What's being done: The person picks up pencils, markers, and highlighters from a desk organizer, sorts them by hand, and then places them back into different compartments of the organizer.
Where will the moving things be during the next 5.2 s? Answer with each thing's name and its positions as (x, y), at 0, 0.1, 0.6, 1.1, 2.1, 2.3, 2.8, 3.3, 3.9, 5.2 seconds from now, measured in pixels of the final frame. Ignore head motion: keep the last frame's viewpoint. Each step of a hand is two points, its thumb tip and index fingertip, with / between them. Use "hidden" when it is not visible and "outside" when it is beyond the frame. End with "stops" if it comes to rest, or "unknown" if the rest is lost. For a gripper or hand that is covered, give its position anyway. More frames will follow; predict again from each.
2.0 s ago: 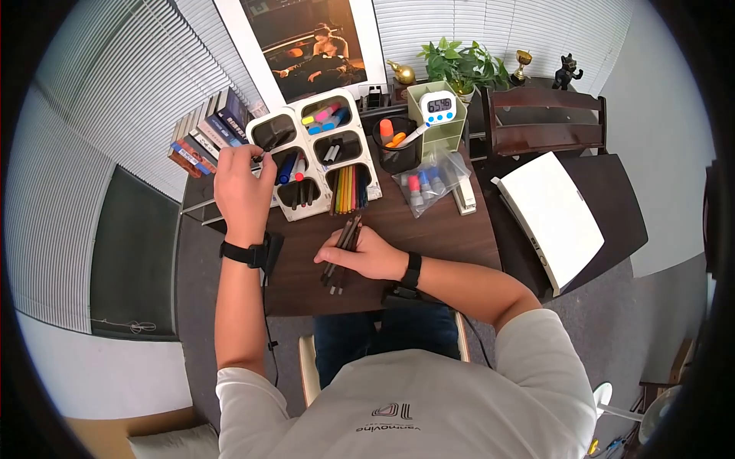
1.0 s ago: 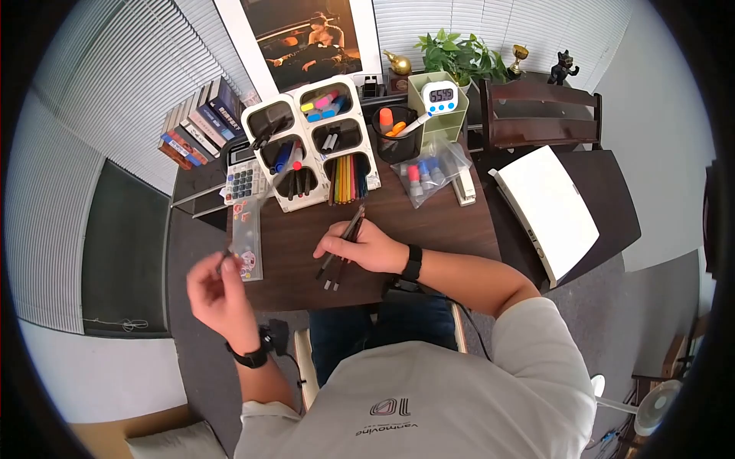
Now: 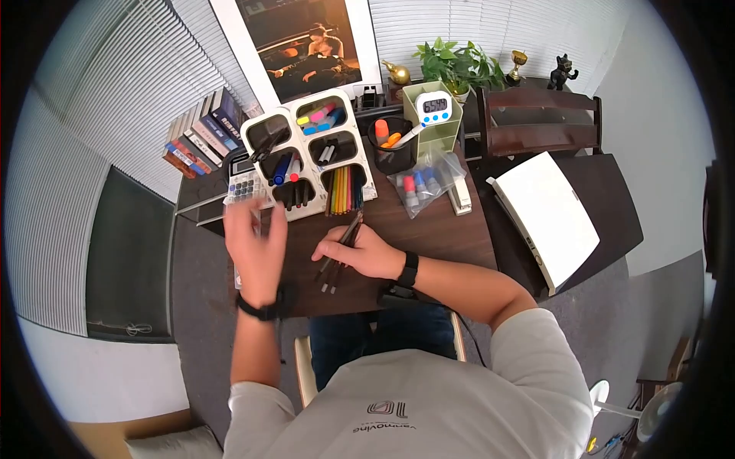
dark grey pencil: (338, 247) (338, 244) (333, 249) (288, 248) hidden hidden hidden hidden hidden hidden
dark brown pencil: hidden hidden (336, 261) (336, 260) (339, 250) (339, 253) (241, 245) (263, 150) hidden hidden
dark brown pencil: (346, 254) (346, 253) (340, 264) (343, 262) (345, 255) (342, 256) (339, 265) (342, 259) (342, 255) (259, 148)
left hand: (276, 208)/(265, 201) (301, 255)/(297, 254) (300, 283)/(301, 280) (257, 279)/(249, 275) (279, 210)/(266, 204) (309, 281)/(311, 282) (243, 271)/(234, 270) (263, 157)/(253, 160) (313, 261)/(308, 260) (234, 172)/(233, 150)

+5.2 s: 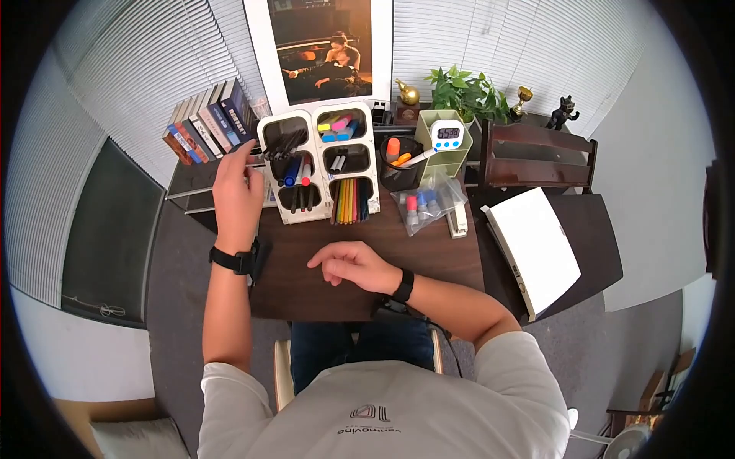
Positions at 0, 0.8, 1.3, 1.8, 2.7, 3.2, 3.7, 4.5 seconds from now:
bunch of colored pencils: (349, 201) (349, 201) (359, 215) (337, 243) (322, 256) (280, 271) (283, 272) (303, 264)
brown colored pencil: hidden hidden hidden hidden hidden (284, 263) (319, 242) (339, 207)
left hand: (250, 167)/(253, 145) (329, 205)/(361, 218) (371, 232)/(371, 243) (342, 267)/(333, 257) (332, 277)/(315, 249) (272, 255)/(285, 250) (274, 258)/(287, 239) (293, 259)/(314, 243)
right hand: (326, 264)/(312, 266) (396, 182)/(378, 190) (408, 175)/(386, 183) (319, 266)/(316, 242) (325, 274)/(331, 259) (319, 285)/(317, 271) (348, 246)/(344, 236) (342, 225)/(341, 210)

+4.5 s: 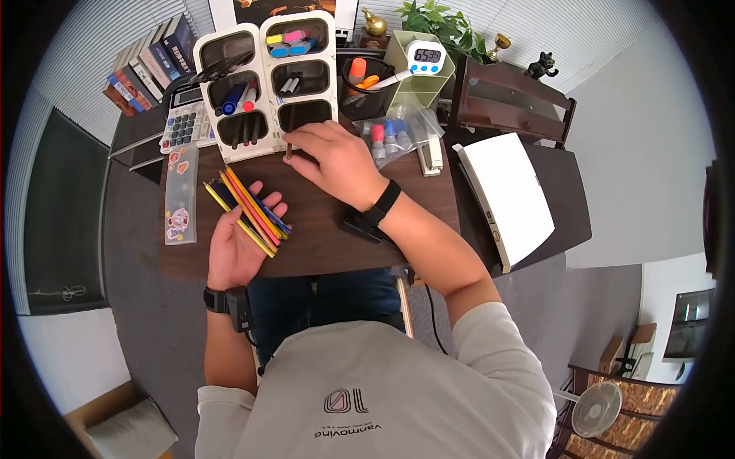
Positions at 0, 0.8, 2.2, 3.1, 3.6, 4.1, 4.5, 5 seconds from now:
ochre yellow colored pencil: (253, 203) (249, 201) (298, 132) stops
blue colored pencil: hidden hidden (250, 205) (252, 204) (247, 202) (254, 195) (310, 131) (299, 138)
right hand: (294, 159)/(292, 139) (287, 248)/(269, 231) (303, 164)/(298, 146) (299, 163)/(293, 132) (287, 243)/(270, 228) (289, 220)/(270, 207) (325, 139)/(326, 129) (305, 160)/(302, 140)

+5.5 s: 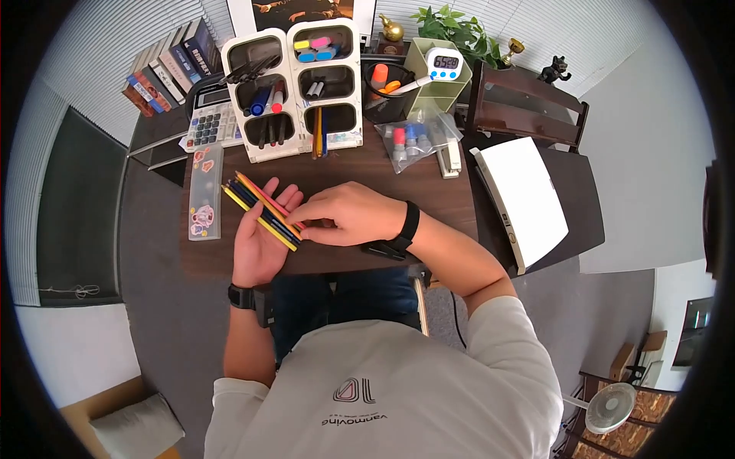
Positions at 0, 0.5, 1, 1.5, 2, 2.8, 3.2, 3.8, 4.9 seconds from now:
red colored pencil: (271, 202) (317, 164) (331, 129) stops
orange colored pencil: (268, 207) (268, 207) (270, 207) (270, 206) (273, 204) (340, 127) (335, 130) stops
olive green colored pencil: hidden (282, 211) (282, 212) (282, 213) (266, 205) (276, 205) (275, 205) (275, 204) (338, 131)
right hand: (310, 234)/(295, 223) (349, 175)/(342, 163) (339, 155)/(337, 143) (332, 185)/(319, 174) (310, 248)/(288, 236) (349, 145)/(349, 131) (344, 161)/(340, 143) (313, 241)/(298, 231) (346, 158)/(341, 142)

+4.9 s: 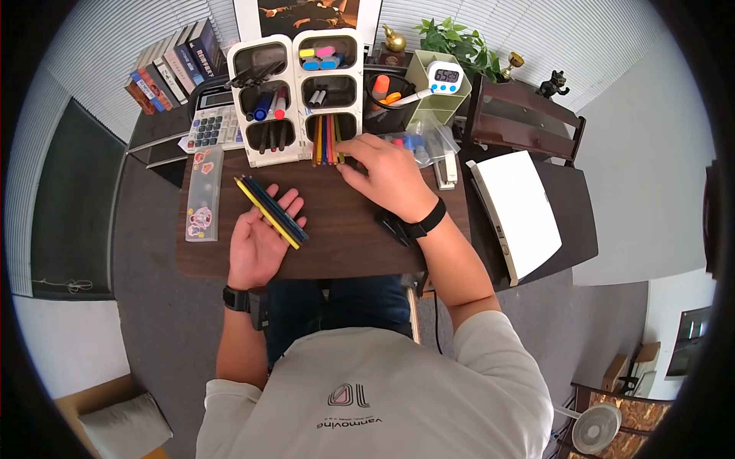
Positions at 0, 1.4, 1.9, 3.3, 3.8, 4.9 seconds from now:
bunch of colored pencils: hidden (269, 209) (269, 210) hidden (330, 139) (330, 139)
dark green colored pencil: hidden (365, 137) (346, 143) hidden hidden hidden
dark blue colored pencil: hidden (274, 207) (274, 207) (349, 149) (344, 140) hidden
black colored pencil: hidden hidden (270, 210) hidden (270, 210) (327, 141)
right hand: (346, 166)/(342, 151) (369, 146)/(367, 134) (355, 163)/(349, 144) (344, 159)/(349, 146) (307, 250)/(292, 236) (327, 164)/(319, 143)

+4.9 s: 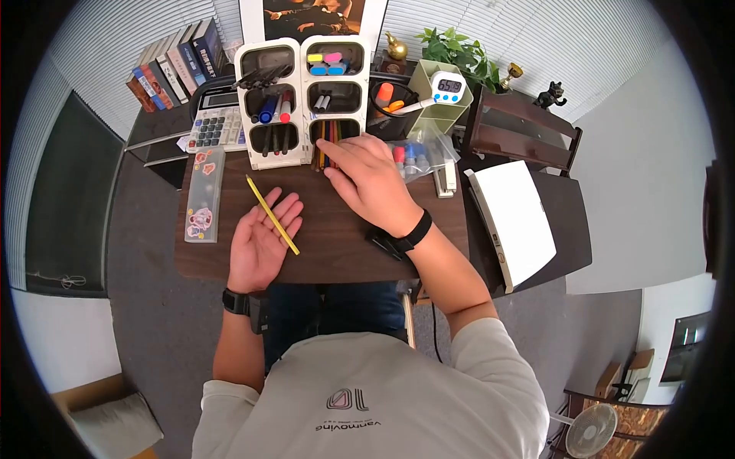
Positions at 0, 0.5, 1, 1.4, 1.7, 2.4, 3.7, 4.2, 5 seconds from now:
bunch of colored pencils: (330, 140) (330, 140) (330, 140) (330, 140) (330, 140) (331, 145) (336, 148) (337, 148) (318, 182)
yellow colored pencil: (272, 215) (269, 212) (282, 217) (313, 213) (353, 166) (343, 145) hidden hidden hidden
left hand: (254, 206)/(279, 190) (253, 207)/(279, 189) (263, 209)/(289, 190) (263, 207)/(289, 188) (290, 183)/(303, 166) (299, 172)/(312, 159) (322, 149)/(346, 145) (335, 134)/(356, 142) (333, 223)/(324, 218)
right hand: (332, 169)/(325, 148) (305, 265)/(292, 253) (301, 264)/(283, 254) (322, 234)/(317, 228) (364, 180)/(365, 170) (357, 153)/(359, 136) (342, 176)/(341, 149) (375, 146)/(367, 138) (316, 199)/(317, 195)

